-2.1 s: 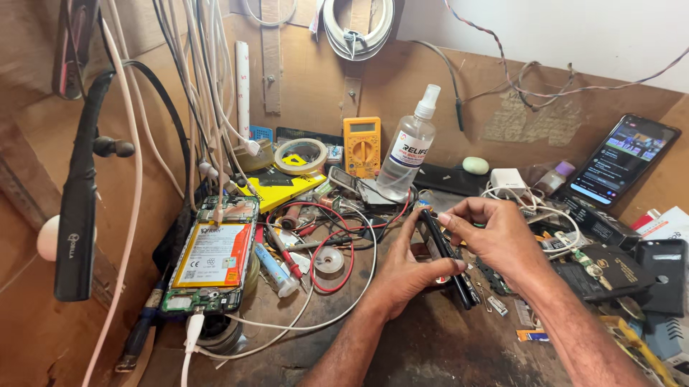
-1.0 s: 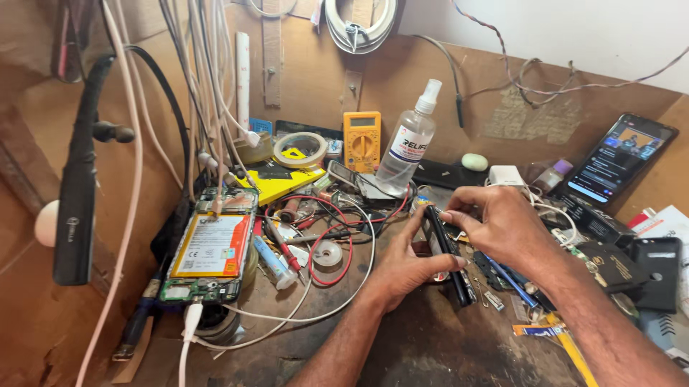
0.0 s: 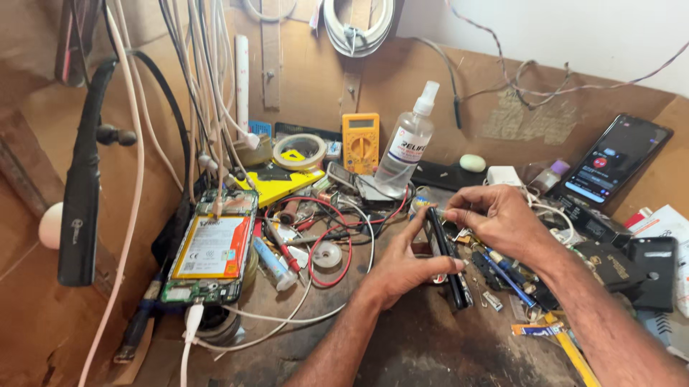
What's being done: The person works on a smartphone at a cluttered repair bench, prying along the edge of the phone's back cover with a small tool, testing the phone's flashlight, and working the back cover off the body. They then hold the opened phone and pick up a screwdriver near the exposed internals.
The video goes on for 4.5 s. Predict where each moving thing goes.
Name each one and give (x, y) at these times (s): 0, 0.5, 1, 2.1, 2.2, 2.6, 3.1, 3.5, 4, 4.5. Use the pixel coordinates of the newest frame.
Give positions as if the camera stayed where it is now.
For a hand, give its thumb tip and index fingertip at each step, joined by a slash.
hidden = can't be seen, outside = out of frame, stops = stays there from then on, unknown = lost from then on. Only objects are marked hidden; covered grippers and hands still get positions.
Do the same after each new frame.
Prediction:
black smartphone body: (447, 258) (451, 259) (449, 259) (451, 265) (452, 265) (458, 266) (462, 266) (476, 267) (482, 273) (478, 280)
black phone back cover: (440, 255) (444, 256) (444, 256) (447, 256) (448, 257) (457, 261) (451, 261) (446, 261) (432, 260) (404, 256)
small metal pry tool: (441, 213) (439, 216) hidden hidden hidden hidden hidden (506, 293) (507, 347) (508, 347)
left hand: (455, 267)/(423, 211) (457, 272)/(424, 211) (456, 269)/(423, 213) (461, 270)/(432, 209) (463, 270)/(433, 209) (479, 281)/(455, 210) (470, 276)/(442, 216) (467, 274)/(439, 218) (441, 248)/(440, 230) (394, 226)/(410, 229)
right hand: (448, 217)/(446, 218) (449, 212)/(454, 223) (444, 215)/(451, 221) (453, 215)/(456, 209) (454, 212)/(456, 207) (473, 211)/(465, 204) (477, 262)/(471, 281) (487, 277)/(469, 289) (506, 282)/(496, 290) (505, 286)/(499, 292)

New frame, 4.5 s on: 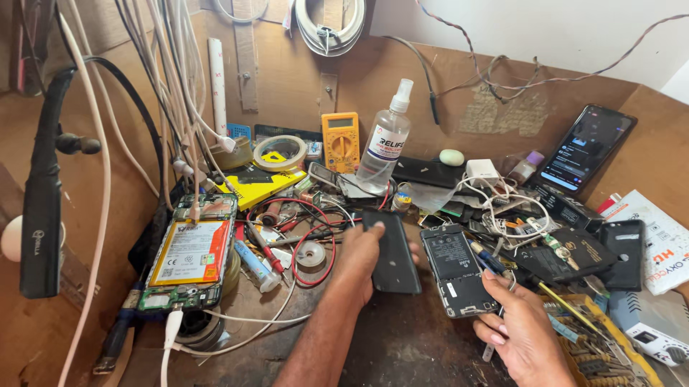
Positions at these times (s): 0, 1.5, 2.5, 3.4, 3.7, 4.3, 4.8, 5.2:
black smartphone body: (458, 271) (408, 293) (408, 293) (421, 289) (420, 283) (419, 274) (390, 240) (357, 231)
black phone back cover: (391, 253) (401, 240) (508, 232) (513, 228) stops
small metal pry tool: (494, 335) (470, 331) (540, 287) (479, 257) (480, 256) (477, 246) hidden hidden
left hand: (380, 223)/(396, 225) (393, 213)/(390, 209) (313, 185)/(326, 186) (384, 323)/(397, 262) (381, 314)/(392, 255) (390, 274)/(398, 249) (360, 221)/(362, 224) (336, 220)/(343, 212)
right hand: (489, 276)/(483, 282) (450, 244)/(432, 266) (529, 236)/(527, 241) (465, 253)/(472, 249) (464, 250)/(468, 248) (474, 248)/(472, 229) (463, 242)/(464, 225) (463, 259)/(459, 236)

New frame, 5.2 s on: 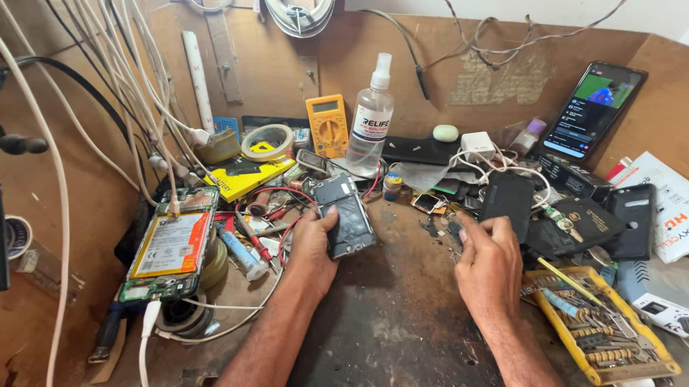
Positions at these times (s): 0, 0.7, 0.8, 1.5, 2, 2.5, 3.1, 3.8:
black smartphone body: (343, 216) (337, 216) (335, 215) (340, 214) (366, 224) (368, 224) (362, 213) (366, 214)
yellow-gold precision screwdriver: (571, 283) (571, 283) (571, 283) (571, 283) (560, 272) (552, 265) (472, 206) (444, 214)
left hand: (335, 207)/(342, 199) (335, 200)/(342, 195) (335, 202)/(342, 197) (346, 204)/(348, 195) (374, 232)/(367, 207) (380, 228)/(380, 212) (372, 221)/(375, 201) (371, 221)/(377, 202)
right hand: (465, 238)/(460, 215) (411, 250)/(429, 214) (390, 258)/(423, 209) (419, 234)/(449, 198) (535, 235)/(538, 232) (557, 268)/(562, 262) (496, 189)/(492, 192) (435, 221)/(480, 179)

